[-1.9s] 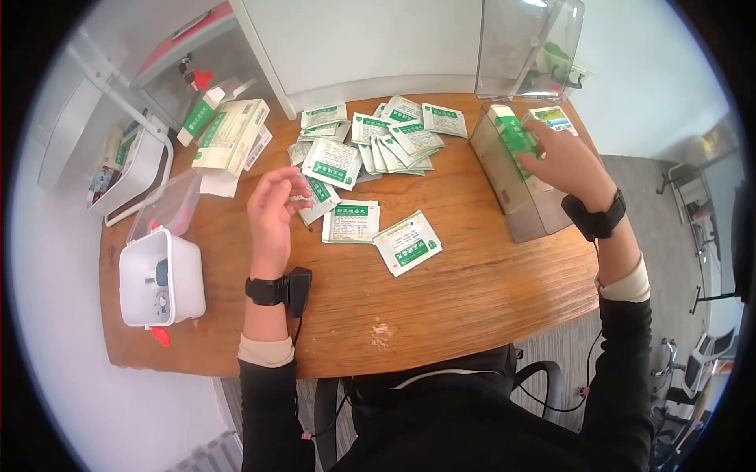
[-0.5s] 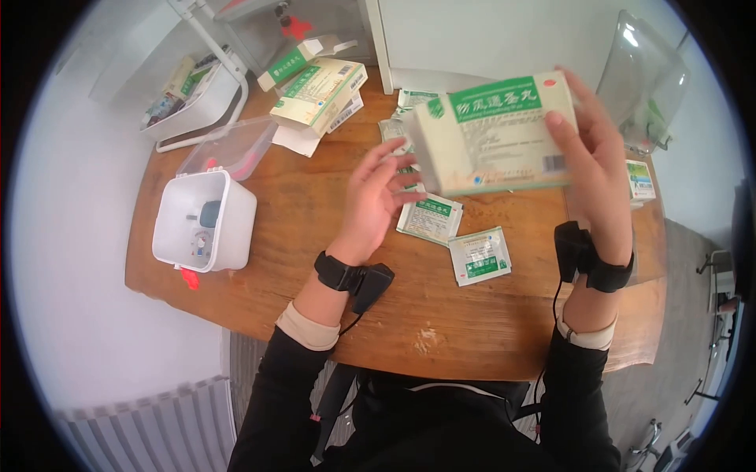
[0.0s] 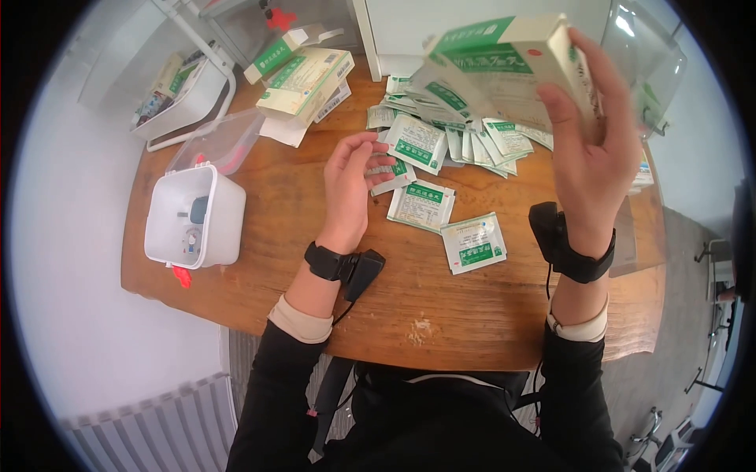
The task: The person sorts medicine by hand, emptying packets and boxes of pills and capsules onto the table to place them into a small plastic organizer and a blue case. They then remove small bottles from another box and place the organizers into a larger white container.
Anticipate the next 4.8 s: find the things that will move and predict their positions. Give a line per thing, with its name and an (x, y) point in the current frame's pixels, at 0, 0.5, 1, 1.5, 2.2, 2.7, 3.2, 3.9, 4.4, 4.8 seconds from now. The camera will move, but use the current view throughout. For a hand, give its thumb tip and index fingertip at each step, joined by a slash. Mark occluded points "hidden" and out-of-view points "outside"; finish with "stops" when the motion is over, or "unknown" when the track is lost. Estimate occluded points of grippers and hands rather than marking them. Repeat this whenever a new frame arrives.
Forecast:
large cream and green medicine box: (510, 73) (479, 111) (315, 78) (274, 91) (269, 96) stops
small white box with herb pictures: (641, 175) (641, 175) (641, 175) (637, 174) (632, 173) (585, 148) (428, 154) (417, 162) (423, 162) (415, 159)
bunch of green and white sachets: (442, 97) (438, 112) (433, 126) (433, 126) (433, 126) (433, 126) hidden hidden hidden hidden
left hand: (366, 143)/(375, 136) (373, 148)/(381, 127) (282, 130)/(335, 102) (293, 128)/(302, 103) (346, 142)/(365, 130) (413, 178)/(423, 143) (438, 185)/(404, 139) (404, 152)/(400, 122) (400, 151)/(392, 118) (396, 151)/(384, 119)
right hand: (551, 83)/(573, 40) (557, 86)/(563, 45) (504, 99)/(510, 51) (613, 148)/(603, 122) (634, 187)/(631, 145) (580, 178)/(579, 105) (435, 153)/(438, 124) (438, 179)/(430, 118) (448, 173)/(434, 120) (467, 158)/(446, 125)

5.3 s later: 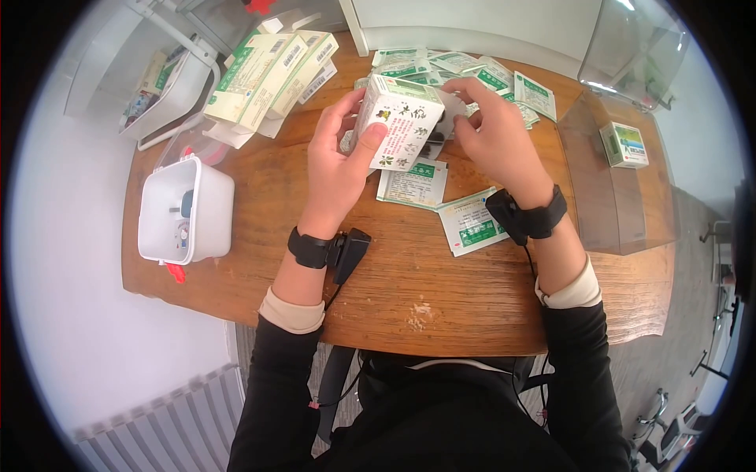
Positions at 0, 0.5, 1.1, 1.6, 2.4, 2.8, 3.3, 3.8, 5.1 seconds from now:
small white box with herb pictures: (399, 123) (397, 117) (390, 113) (400, 118) (401, 120) (381, 120) (379, 120) (377, 120) (383, 127)
left hand: (383, 125)/(365, 91) (383, 126)/(361, 90) (372, 126)/(352, 88) (390, 141)/(379, 94) (365, 115)/(367, 94) (340, 107)/(356, 99) (346, 109)/(368, 106) (345, 109)/(374, 103) (342, 113)/(372, 113)
right hand: (460, 117)/(449, 92) (461, 107)/(458, 86) (451, 122)/(449, 100) (446, 127)/(438, 116) (432, 118)/(432, 95) (414, 132)/(418, 112) (409, 149)/(408, 112) (409, 150)/(411, 116) (430, 126)/(418, 112)

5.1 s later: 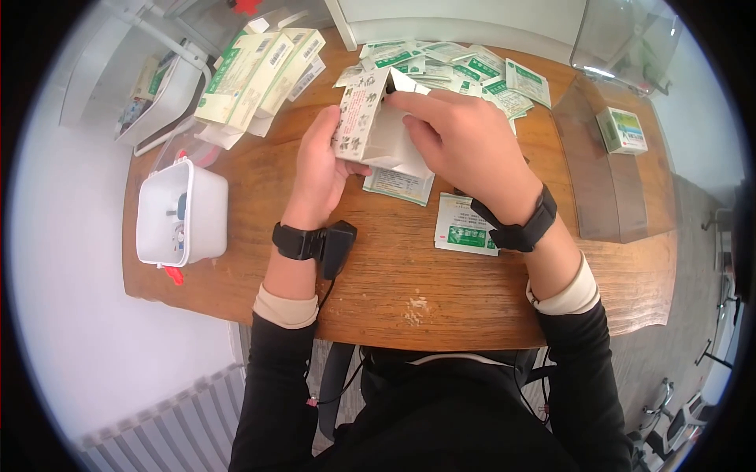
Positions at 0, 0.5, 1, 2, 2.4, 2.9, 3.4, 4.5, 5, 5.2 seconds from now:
small white box with herb pictures: (371, 120) (388, 126) (384, 121) (347, 104) (300, 89) (322, 81) (306, 80) stops
small white box with herb pictures: (620, 131) (620, 131) (620, 131) (620, 131) (620, 131) (620, 131) (620, 131) (650, 128) (391, 137) (379, 131)
small dark medicine vial: hidden (422, 105) (422, 98) (422, 125) (432, 148) hidden hidden hidden hidden hidden
left hand: (329, 108)/(360, 107) (347, 110)/(375, 114) (340, 105)/(360, 109) (302, 102)/(335, 95) (280, 110)/(305, 97) (308, 110)/(291, 97) (318, 108)/(322, 94) (353, 118)/(366, 115) (360, 119)/(405, 102) (361, 111)/(384, 98)
right hand: (416, 116)/(404, 102) (428, 109)/(432, 97) (420, 108)/(427, 91) (449, 115)/(452, 109) (451, 133)/(451, 126) (406, 198)/(409, 171) (415, 194)/(422, 170) (650, 143)/(645, 97) (389, 118)/(383, 121) (399, 122)/(396, 95)

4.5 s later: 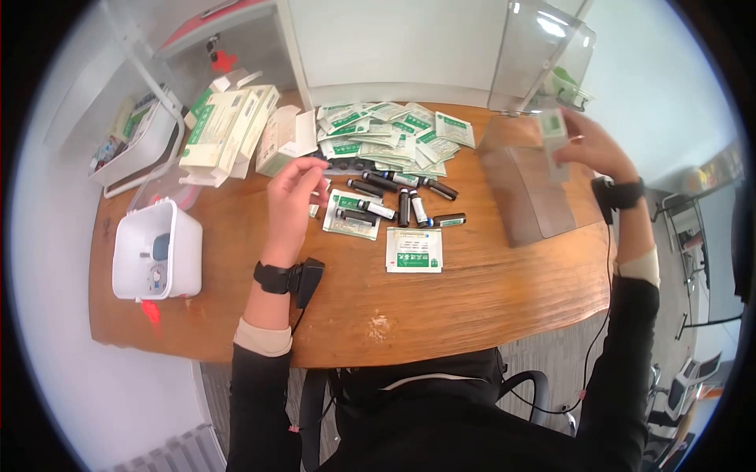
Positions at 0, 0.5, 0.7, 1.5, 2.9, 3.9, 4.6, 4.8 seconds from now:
small white box with herb pictures: (553, 142) (351, 179) (340, 177) (341, 177) (306, 170) (278, 160) (309, 165) (308, 167)
left hand: (317, 168)/(327, 166) (325, 167)/(357, 154) (324, 162)/(340, 152) (331, 166)/(326, 145) (301, 157)/(285, 139) (257, 153)/(258, 138) (287, 153)/(298, 140) (285, 153)/(302, 144)
right hand: (557, 154)/(551, 119) (348, 164)/(342, 168) (353, 168)/(349, 149) (376, 174)/(365, 139) (361, 197)/(375, 181) (356, 202)/(367, 180) (337, 193)/(340, 172) (335, 197)/(338, 173)

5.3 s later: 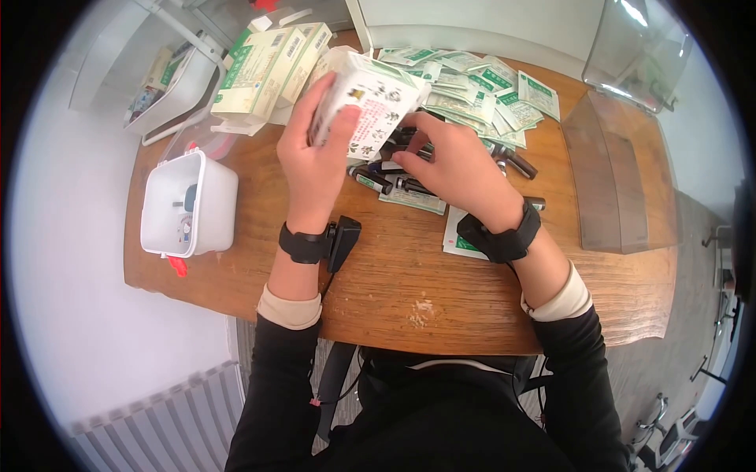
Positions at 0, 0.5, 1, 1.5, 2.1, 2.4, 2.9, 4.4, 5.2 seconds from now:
small white box with herb pictures: (367, 109) (335, 106) (330, 105) (379, 117) (359, 110) (325, 100) (392, 122) (271, 177) (271, 177)
translucent blue pill case: (190, 197) (190, 197) (190, 197) (190, 197) (190, 197) (190, 197) (190, 197) (191, 197) (354, 149)
small dark medicine vial: hidden hidden hidden hidden (391, 156) (441, 144) hidden hidden hidden
left hand: (354, 109)/(332, 78) (301, 96)/(303, 81) (289, 97)/(312, 79) (347, 108)/(341, 82) (318, 99)/(317, 80) (278, 99)/(300, 81) (342, 103)/(363, 90) (192, 217)/(191, 185) (347, 175)/(343, 127)
right hand: (400, 156)/(404, 131) (405, 157)/(408, 129) (392, 146)/(392, 133) (387, 157)/(382, 174) (389, 165)/(395, 161) (449, 146)/(457, 140) (427, 128)/(443, 133) (422, 157)/(416, 141) (427, 160)/(416, 116)

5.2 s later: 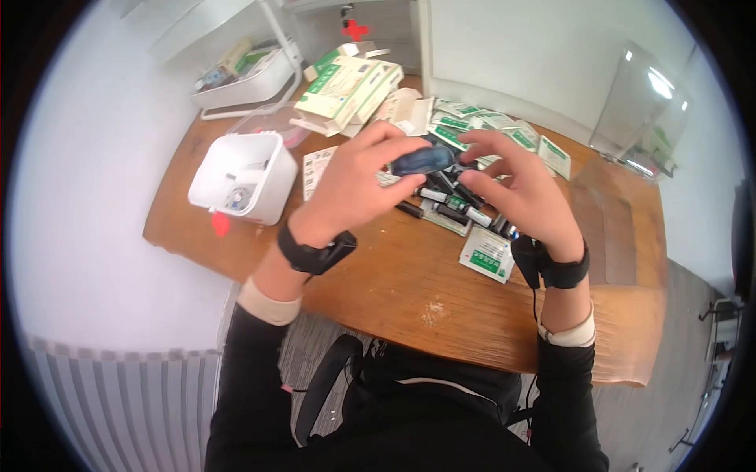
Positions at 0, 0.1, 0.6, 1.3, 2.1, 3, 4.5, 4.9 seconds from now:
translucent blue pill case: (422, 160) (452, 160) (470, 181) (463, 172) (461, 169) (460, 163) (453, 169) (454, 166)
left hand: (412, 176)/(418, 144) (445, 176)/(451, 146) (456, 181)/(465, 164) (464, 188)/(457, 151) (461, 192)/(454, 148) (447, 171)/(442, 133) (456, 182)/(450, 151) (447, 179)/(450, 142)
right hand: (470, 175)/(467, 148) (474, 176)/(471, 147) (485, 183)/(474, 156) (481, 182)/(467, 148) (476, 186)/(462, 152) (466, 176)/(468, 145) (476, 173)/(467, 152) (487, 165)/(475, 146)

